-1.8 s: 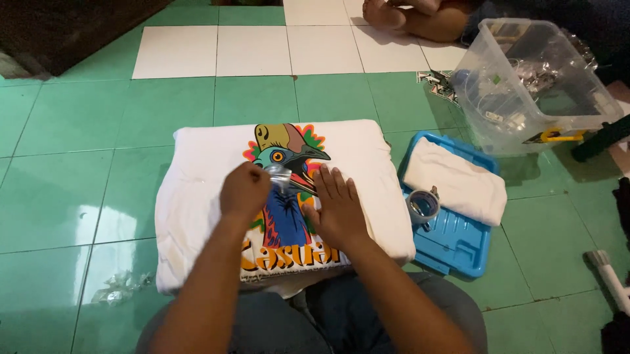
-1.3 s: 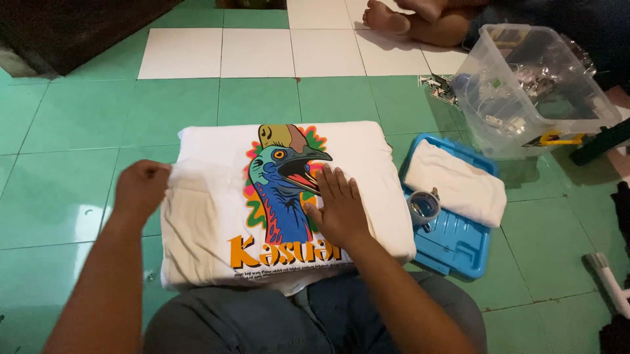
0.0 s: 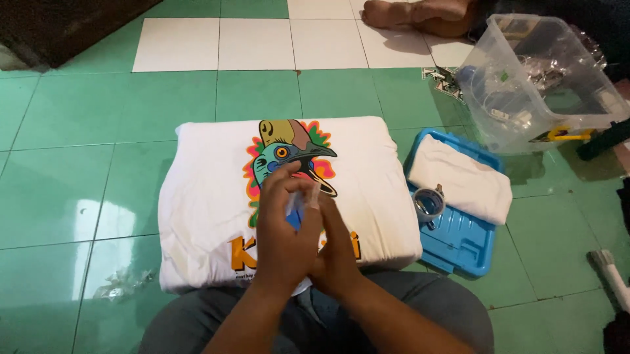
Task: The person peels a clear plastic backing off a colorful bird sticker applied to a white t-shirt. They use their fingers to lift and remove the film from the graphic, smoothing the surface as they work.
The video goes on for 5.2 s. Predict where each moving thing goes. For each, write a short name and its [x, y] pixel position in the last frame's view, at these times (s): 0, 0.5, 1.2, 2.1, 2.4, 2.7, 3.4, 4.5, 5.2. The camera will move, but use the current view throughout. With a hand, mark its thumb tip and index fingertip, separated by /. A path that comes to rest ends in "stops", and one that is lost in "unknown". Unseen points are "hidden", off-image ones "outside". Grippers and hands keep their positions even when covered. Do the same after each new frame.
clear adhesive tape strip: [309, 197] [326, 208] [329, 207] [306, 219] [301, 221] [299, 226] [309, 232] [291, 212] [286, 212]
left hand: [311, 198]/[312, 186] [336, 216]/[332, 192] [351, 237]/[330, 179] [302, 197]/[307, 197] [286, 197]/[296, 186] [285, 198]/[301, 218] [300, 232]/[301, 233] [270, 193]/[273, 201] [257, 184]/[260, 187]
right hand: [295, 235]/[303, 194] [310, 218]/[317, 202] [354, 201]/[351, 206] [312, 219]/[309, 224] [310, 221]/[310, 229] [311, 226]/[308, 230] [318, 224]/[316, 224] [315, 221]/[308, 230] [312, 229]/[315, 240]

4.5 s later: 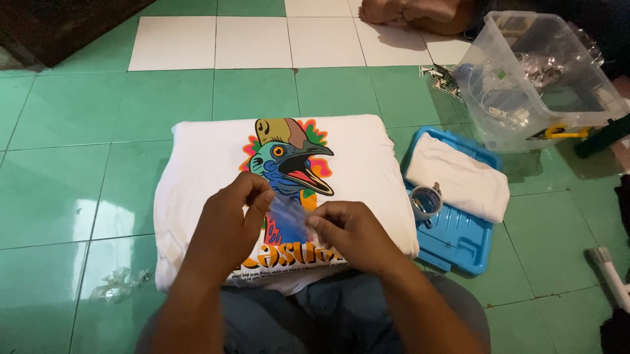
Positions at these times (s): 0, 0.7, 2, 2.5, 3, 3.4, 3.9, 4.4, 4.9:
clear adhesive tape strip: [288, 211] [284, 211] [295, 218] [287, 214] [298, 222] [312, 243] [297, 225] [274, 196] [254, 145]
left hand: [267, 192]/[270, 200] [255, 184]/[257, 187] [298, 214]/[290, 187] [279, 189]/[267, 163] [291, 215]/[298, 193] [320, 295]/[322, 274] [332, 309]/[332, 247] stops
right hand: [312, 220]/[305, 229] [309, 228]/[312, 239] [302, 234]/[313, 237] [304, 235]/[313, 236] [309, 241]/[313, 230] [326, 237]/[303, 235] [302, 219]/[293, 222] [272, 162]/[265, 161] [263, 105]/[258, 94]

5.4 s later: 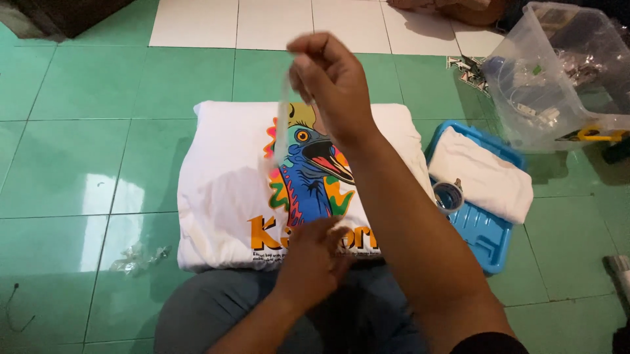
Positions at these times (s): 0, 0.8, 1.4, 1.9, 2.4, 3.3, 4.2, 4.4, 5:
clear adhesive tape strip: [282, 118] [325, 188] [305, 160] [300, 155] [304, 132] [301, 131] [314, 142] [314, 138] [319, 135]
left hand: [349, 257]/[346, 229] [316, 214]/[320, 209] [294, 185]/[298, 187] [293, 168]/[282, 166] [308, 152]/[305, 140] [304, 145]/[296, 117] [311, 154]/[296, 116] [314, 158]/[295, 117] [307, 159]/[313, 143]
right hand: [301, 64]/[294, 55] [328, 163]/[330, 154] [310, 129]/[319, 124] [301, 125]/[310, 119] [301, 124]/[309, 119] [304, 123]/[305, 119] [326, 148]/[328, 146] [327, 139]/[328, 139] [334, 113]/[337, 114]

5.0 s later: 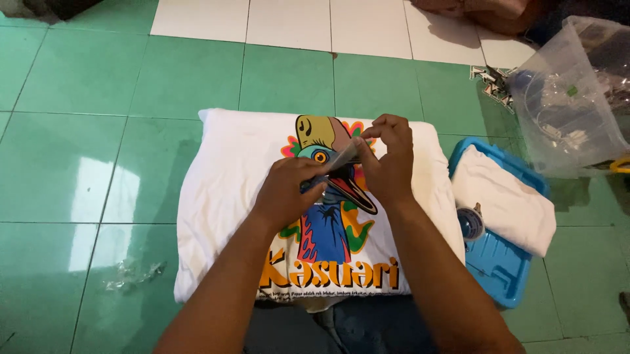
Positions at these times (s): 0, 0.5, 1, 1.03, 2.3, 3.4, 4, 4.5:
clear adhesive tape strip: [341, 159] [350, 156] [343, 140] [346, 138] [344, 141] [314, 154] [310, 151] [314, 147]
left hand: [325, 183]/[332, 166] [325, 182]/[323, 182] [303, 152]/[303, 165] [308, 152]/[305, 166] [321, 175]/[319, 160] [307, 152]/[304, 156] [305, 158]/[299, 153] [309, 166]/[307, 122]
right hand: [360, 137]/[364, 139] [383, 127]/[392, 133] [384, 125]/[392, 112] [387, 122]/[393, 111] [366, 123]/[361, 139] [323, 151]/[331, 153] [318, 152]/[326, 150] [315, 153]/[324, 151]

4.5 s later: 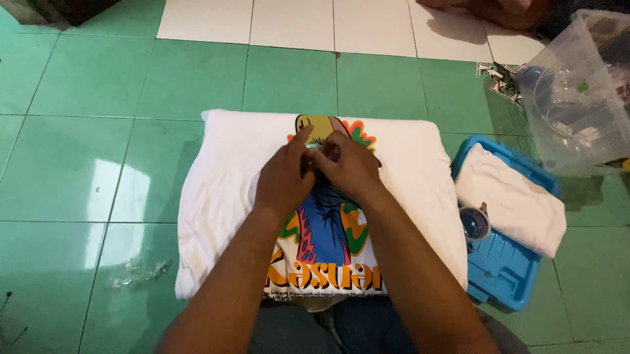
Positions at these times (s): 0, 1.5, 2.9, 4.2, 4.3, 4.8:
clear adhesive tape strip: [313, 148] [322, 153] [339, 140] [422, 124] [461, 122] hidden
left hand: [308, 167]/[305, 123] [303, 163]/[304, 143] [311, 167]/[318, 164] [329, 176]/[320, 160] [338, 191]/[324, 159] [348, 234]/[341, 175]
right hand: [313, 153]/[323, 151] [330, 152]/[329, 152] [344, 136]/[344, 141] [427, 123]/[431, 123] [463, 120]/[464, 123] [356, 217]/[362, 213]

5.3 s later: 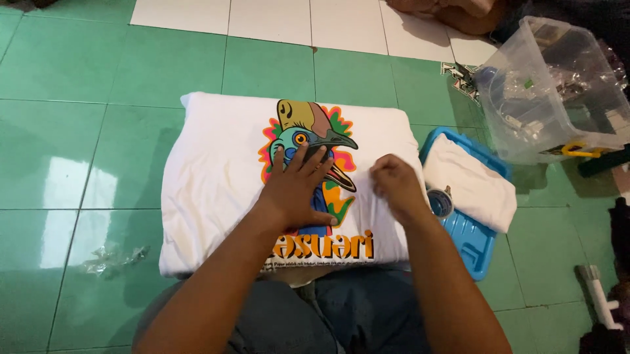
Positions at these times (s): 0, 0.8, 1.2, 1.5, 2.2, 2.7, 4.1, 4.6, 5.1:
clear adhesive tape strip: hidden hidden hidden [353, 184] [352, 184] hidden hidden [357, 235] [400, 223]
left hand: [339, 222]/[331, 162] [337, 228]/[331, 161] [335, 227]/[331, 161] [337, 228]/[330, 161] [338, 229]/[331, 161] [330, 227]/[330, 161] [328, 238]/[334, 165] [310, 246]/[326, 177] [323, 256]/[322, 182]
right hand: [375, 173]/[373, 170] [374, 175]/[372, 172] [340, 199]/[340, 197] [356, 184]/[353, 179] [357, 183]/[356, 178] [329, 205]/[330, 205] [336, 204]/[336, 203] [363, 232]/[364, 231] [404, 219]/[400, 217]

